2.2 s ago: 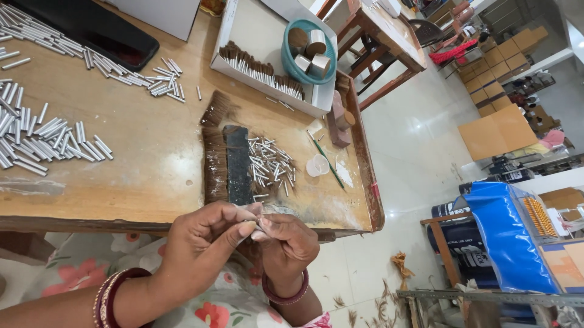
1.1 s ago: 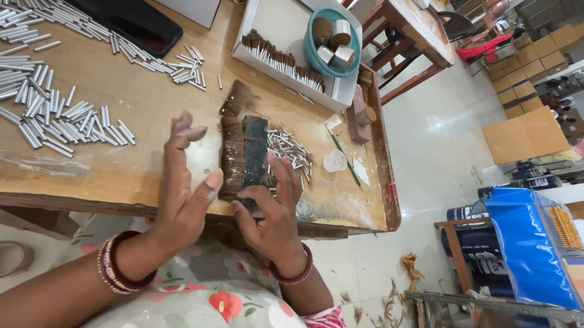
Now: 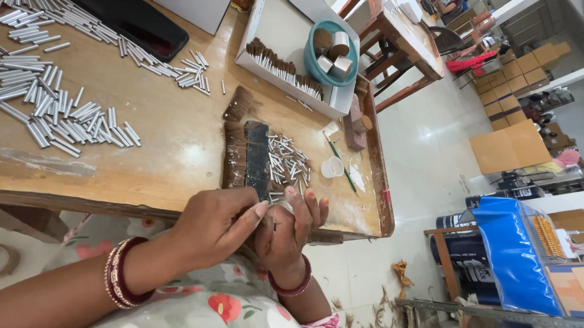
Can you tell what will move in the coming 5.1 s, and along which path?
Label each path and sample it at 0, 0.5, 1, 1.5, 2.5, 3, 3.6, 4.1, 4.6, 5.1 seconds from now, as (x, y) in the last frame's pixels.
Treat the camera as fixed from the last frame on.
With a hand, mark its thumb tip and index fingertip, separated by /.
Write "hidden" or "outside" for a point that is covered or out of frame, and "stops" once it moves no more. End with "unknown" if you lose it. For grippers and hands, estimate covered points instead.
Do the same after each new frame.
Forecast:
small silver metal tube: hidden hidden hidden (276, 201) (277, 222) (278, 227) hidden hidden hidden hidden
small tuft of brown bristles: (272, 208) (263, 216) (278, 214) (277, 211) (282, 220) hidden hidden hidden hidden hidden
left hand: (259, 210)/(248, 211) (260, 215)/(251, 219) (57, 51)/(47, 35) (271, 196)/(272, 197) (264, 217)/(270, 213) (266, 225)/(267, 226) (243, 202)/(236, 153) (235, 188)/(218, 141) (222, 207)/(223, 184) (233, 205)/(228, 189)
right hand: (269, 213)/(273, 208) (265, 214)/(268, 213) (291, 213)/(292, 208) (289, 217)/(286, 211) (272, 233)/(293, 219) (278, 227)/(286, 227) (293, 188)/(301, 180) (248, 212)/(258, 204) (235, 198)/(236, 192) (268, 206)/(271, 199)

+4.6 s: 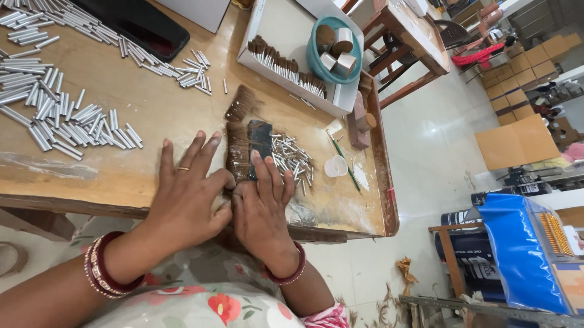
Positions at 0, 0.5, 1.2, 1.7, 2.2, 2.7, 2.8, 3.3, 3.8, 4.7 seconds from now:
small silver metal tube: hidden hidden hidden hidden hidden (284, 205) (282, 208) (281, 218) (282, 222) (292, 185)
small tuft of brown bristles: hidden (268, 201) (263, 216) (279, 213) (280, 211) (288, 214) (288, 215) (288, 224) (276, 215) hidden
left hand: (224, 205)/(226, 183) (235, 204)/(230, 188) (260, 214)/(252, 219) (50, 42)/(38, 34) (71, 53)/(55, 45) (276, 199)/(279, 198) (271, 201)/(276, 201) (267, 211)/(271, 210) (268, 219)/(273, 216) (251, 194)/(247, 169)
right hand: (237, 197)/(239, 191) (271, 204)/(274, 197) (265, 214)/(268, 213) (291, 213)/(294, 208) (289, 211)/(293, 209) (299, 219)/(294, 215) (299, 220)/(294, 216) (290, 225)/(298, 224) (286, 225)/(296, 225) (294, 191)/(301, 185)

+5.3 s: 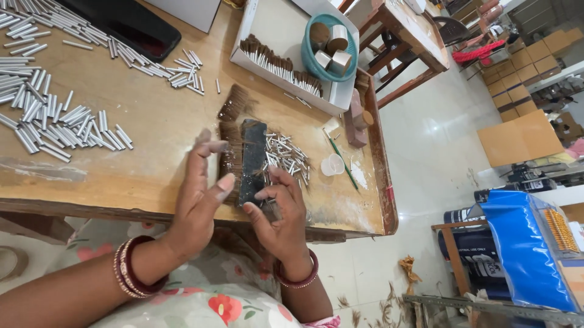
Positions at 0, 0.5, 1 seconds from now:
left hand: (229, 182)/(223, 144) (217, 201)/(219, 178) (222, 198)/(220, 184)
right hand: (246, 204)/(259, 194) (229, 192)/(231, 187) (260, 197)/(263, 193)

